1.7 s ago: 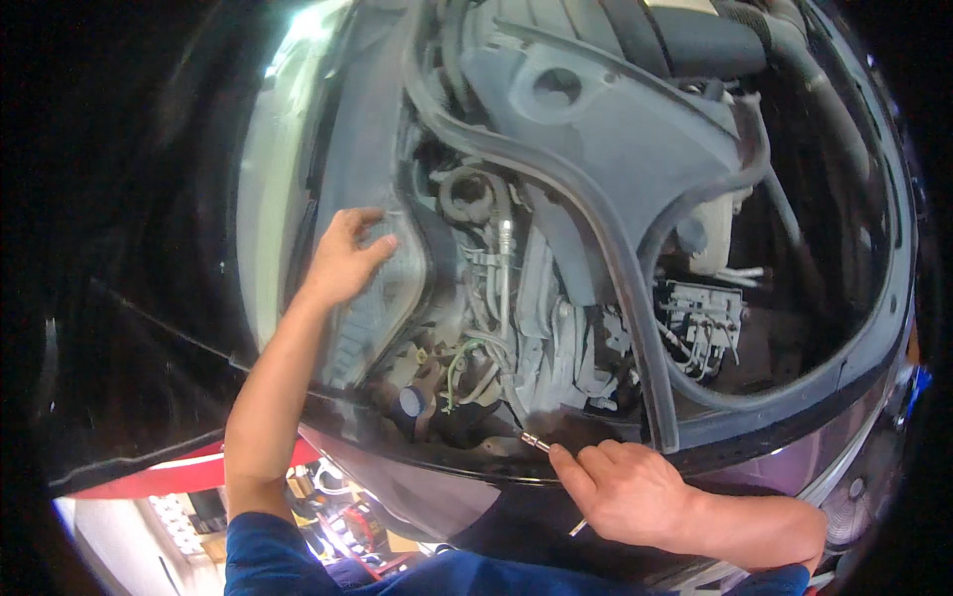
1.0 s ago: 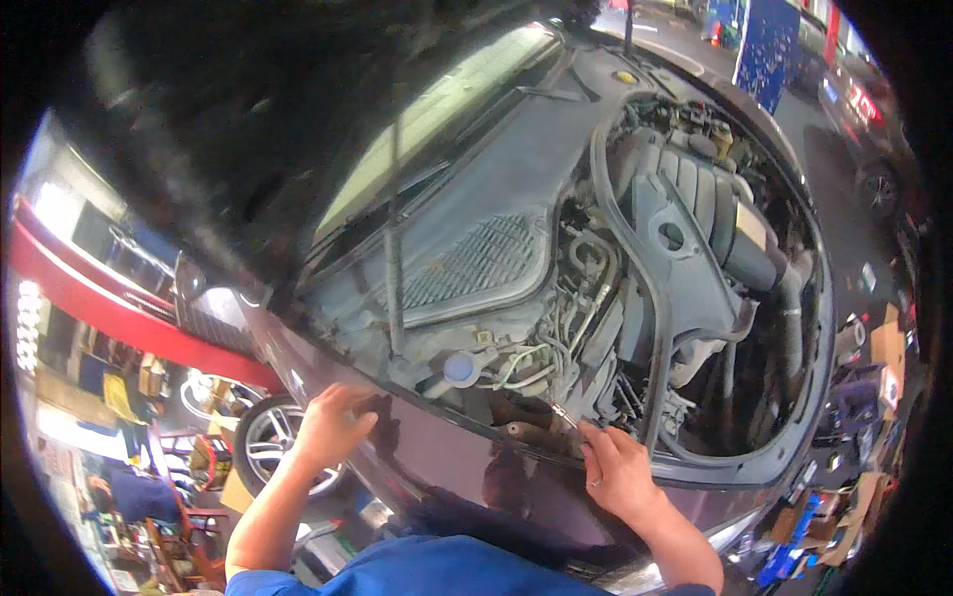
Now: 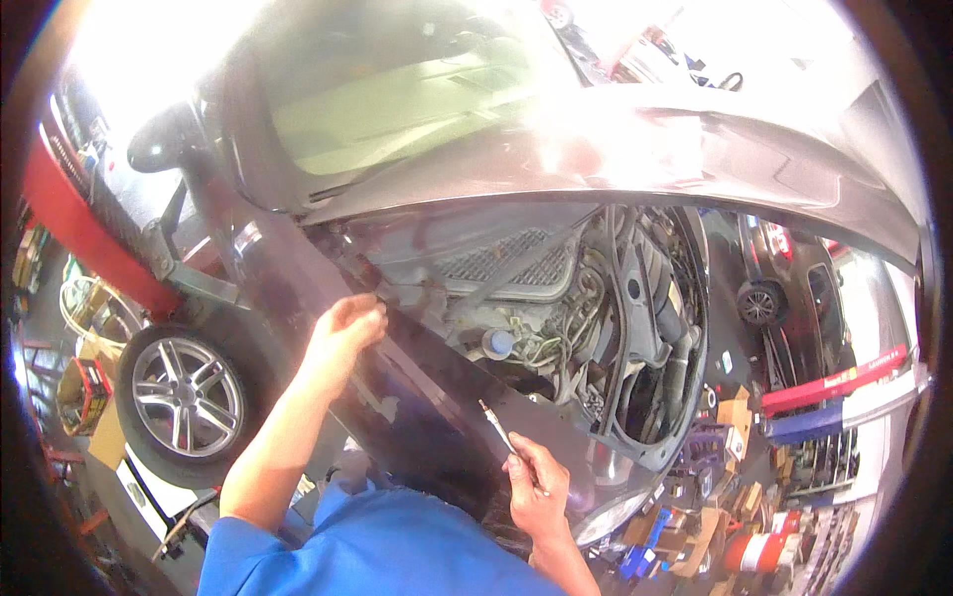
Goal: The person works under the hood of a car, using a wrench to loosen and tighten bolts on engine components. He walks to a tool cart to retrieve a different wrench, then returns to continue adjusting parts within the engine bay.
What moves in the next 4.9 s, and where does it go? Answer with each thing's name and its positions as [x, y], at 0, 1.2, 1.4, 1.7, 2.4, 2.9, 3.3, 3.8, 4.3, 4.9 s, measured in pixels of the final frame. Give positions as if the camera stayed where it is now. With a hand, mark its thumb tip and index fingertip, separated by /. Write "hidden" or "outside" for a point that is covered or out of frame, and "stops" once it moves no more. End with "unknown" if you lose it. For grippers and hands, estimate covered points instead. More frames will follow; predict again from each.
T-handle socket wrench: [500, 429] [516, 429] [517, 428] [510, 426] [512, 423] [523, 441] [519, 490] [551, 530] [586, 578] outside
small metal socket: [485, 408] [505, 398] [508, 400] [498, 397] [502, 394] [523, 410] [531, 465] [569, 502] hidden hidden
left hand: [376, 320]/[373, 303] [424, 289]/[424, 273] [420, 298]/[422, 283] [418, 298]/[420, 286] [449, 294]/[440, 289] [422, 272]/[405, 260] [466, 310]/[445, 304] [493, 450]/[479, 442] outside outside
right hand: [511, 459]/[514, 439] [516, 450]/[521, 431] [519, 451]/[523, 434] [512, 447]/[515, 429] [513, 443]/[518, 425] [517, 462]/[527, 443] [510, 501]/[526, 488] [541, 539]/[558, 521] outside outside

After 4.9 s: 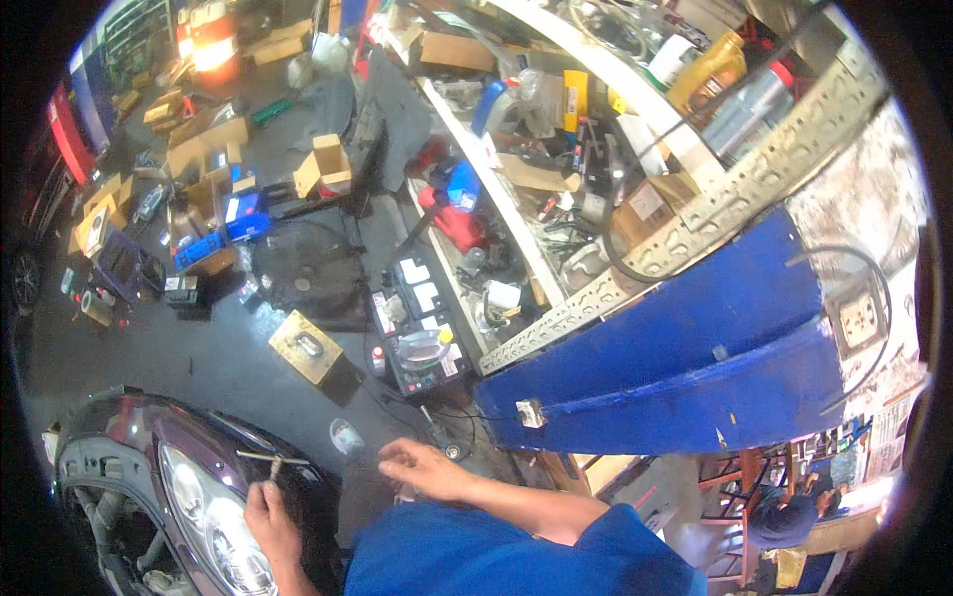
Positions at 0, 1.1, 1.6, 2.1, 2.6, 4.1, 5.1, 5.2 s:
T-handle socket wrench: [274, 469] [144, 490] [160, 487] [159, 485] [127, 481] hidden hidden hidden
small metal socket: hidden [302, 347] [269, 306] [161, 268] hidden hidden hidden hidden
left hand: [266, 483]/[276, 501] [154, 495]/[158, 501] [165, 493]/[169, 500] [170, 493]/[166, 503] [132, 471]/[125, 481] [46, 402]/[48, 406] unknown
right hand: [380, 468]/[381, 456] [305, 344]/[309, 336] [257, 298]/[266, 302] [157, 269]/[166, 264] [125, 277]/[134, 274] [36, 333]/[40, 333] unknown

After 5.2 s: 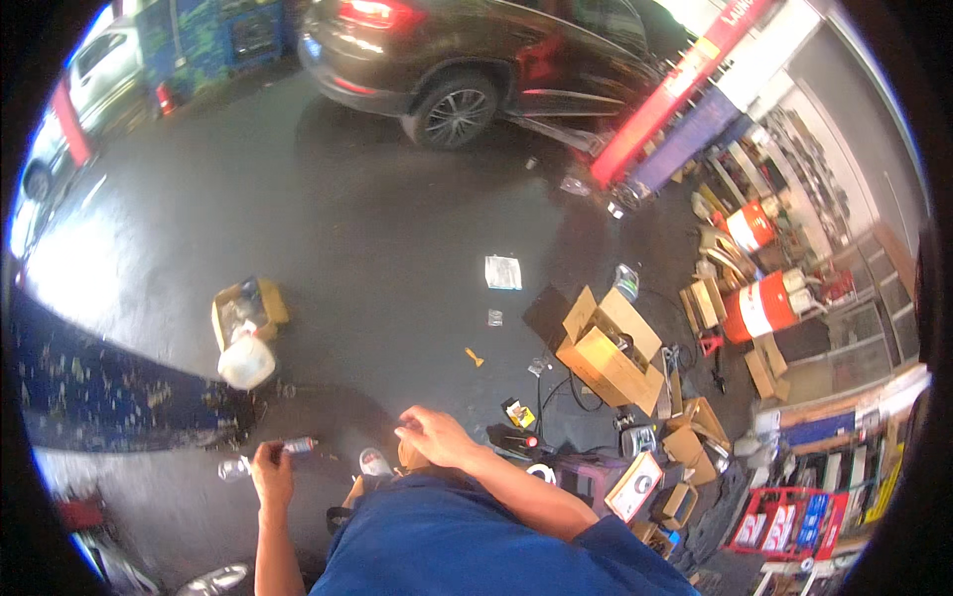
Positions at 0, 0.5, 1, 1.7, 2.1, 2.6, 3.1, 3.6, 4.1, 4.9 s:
left hand: [286, 455]/[281, 449] [290, 335]/[286, 335] [268, 230]/[263, 232] [237, 146]/[234, 150] [221, 111]/[219, 115] [236, 47]/[236, 51] [235, 33]/[233, 39] [231, 36]/[229, 40] [255, 15]/[255, 17] [280, 3]/[279, 5]
right hand: [401, 433]/[407, 421] [391, 281]/[399, 282] [345, 200]/[354, 206] [282, 118]/[288, 124] [263, 71]/[268, 76] [259, 53]/[257, 60] [245, 19]/[235, 28] [268, 18]/[261, 22] [276, 12]/[270, 14] outside

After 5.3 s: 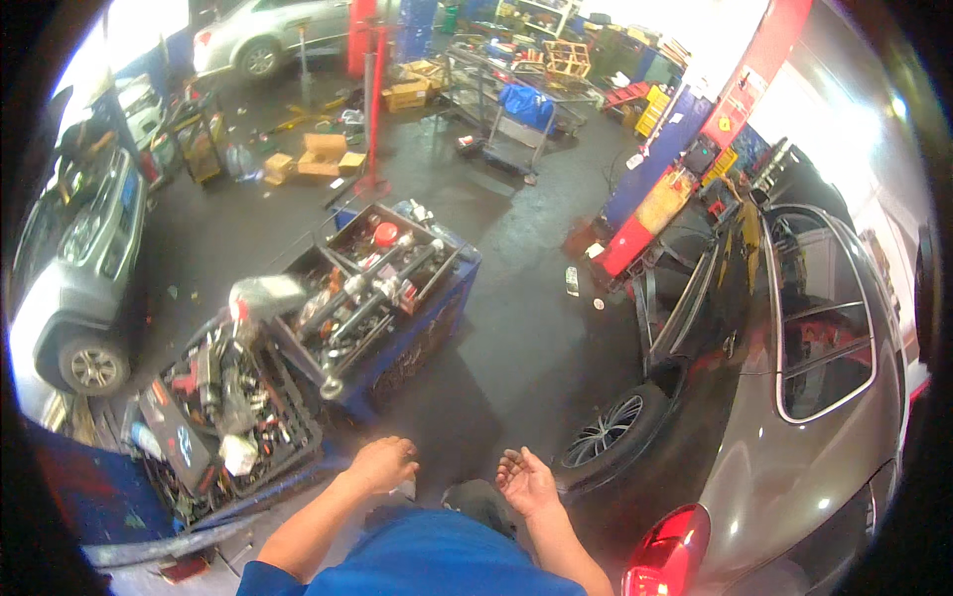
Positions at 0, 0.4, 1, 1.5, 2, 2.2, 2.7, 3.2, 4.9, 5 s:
left hand: [415, 467]/[411, 452] [487, 395]/[481, 385] [558, 292]/[551, 290] [551, 189]/[545, 187] [503, 152]/[494, 154] [488, 146]/[479, 149] [429, 128]/[421, 131] [376, 133]/[369, 140] [209, 155]/[206, 162] [206, 155]/[202, 162]
right hand: [526, 450]/[509, 456] [554, 383]/[541, 385] [605, 287]/[596, 287] [594, 206]/[587, 208] [528, 151]/[525, 154] [509, 137]/[508, 141] [454, 123]/[452, 126] [384, 117]/[384, 121] [216, 131]/[217, 135] [212, 132]/[213, 135]

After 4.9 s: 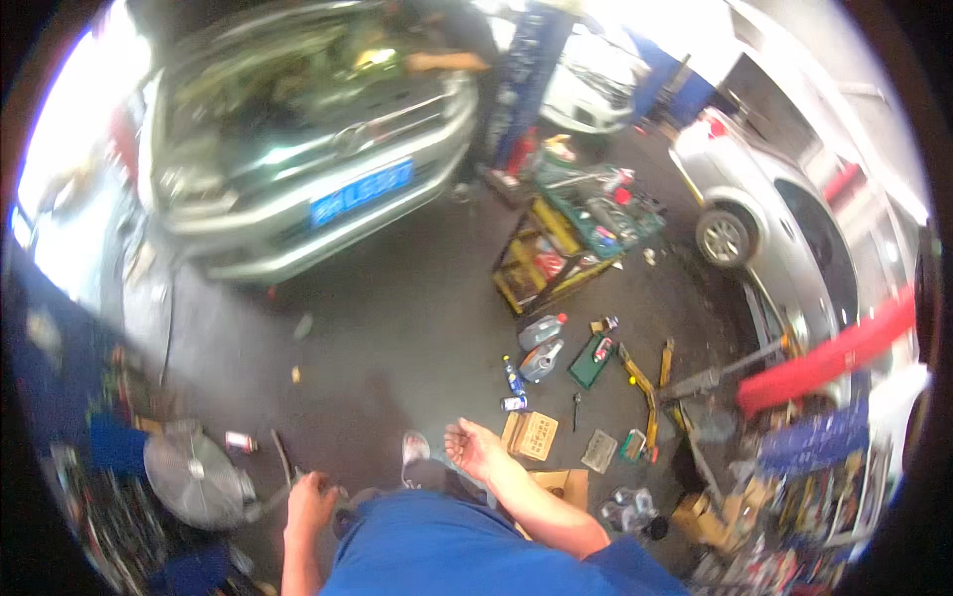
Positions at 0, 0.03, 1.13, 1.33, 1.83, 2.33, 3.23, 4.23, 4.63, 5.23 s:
long screwdriver with dark handle: hidden hidden hidden hidden hidden hidden hidden [398, 297] [371, 374] [335, 505]
left hand: [336, 490]/[326, 482] [335, 478]/[325, 470] [424, 204]/[425, 200] [431, 203]/[428, 200] [509, 184]/[505, 189] [540, 194]/[536, 206] [544, 184]/[539, 195] [518, 263]/[510, 263] [539, 332]/[533, 322] [498, 581]/[505, 570]
right hand: [462, 419]/[451, 429] [461, 408]/[449, 417] [509, 265]/[497, 266] [523, 252]/[512, 253] [538, 233]/[551, 238] [534, 227]/[544, 237] [529, 235]/[541, 233] [396, 307]/[396, 303] [357, 360]/[354, 355] [330, 513]/[333, 510]

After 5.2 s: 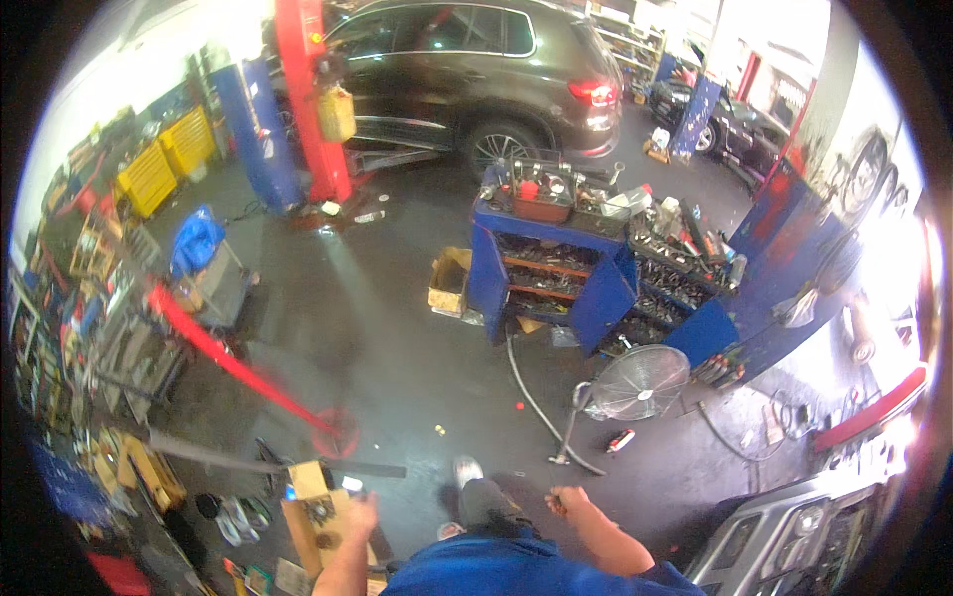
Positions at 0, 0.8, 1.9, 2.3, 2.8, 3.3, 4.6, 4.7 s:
long screwdriver with dark handle: [551, 501] [423, 240] [499, 163] [519, 160] [587, 157] [650, 157] [669, 126] [667, 122]
left hand: [373, 493]/[367, 500] [320, 337]/[321, 345] [414, 158]/[409, 158] [526, 137]/[524, 139] [578, 146]/[571, 146] [635, 152]/[631, 154] [641, 124]/[639, 126] [645, 118]/[642, 119]
right hand: [551, 491]/[549, 495] [423, 245]/[424, 250] [489, 165]/[491, 168] [505, 154]/[507, 159] [575, 152]/[578, 157] [643, 155]/[647, 160] [671, 126]/[671, 128] [670, 122]/[671, 125]

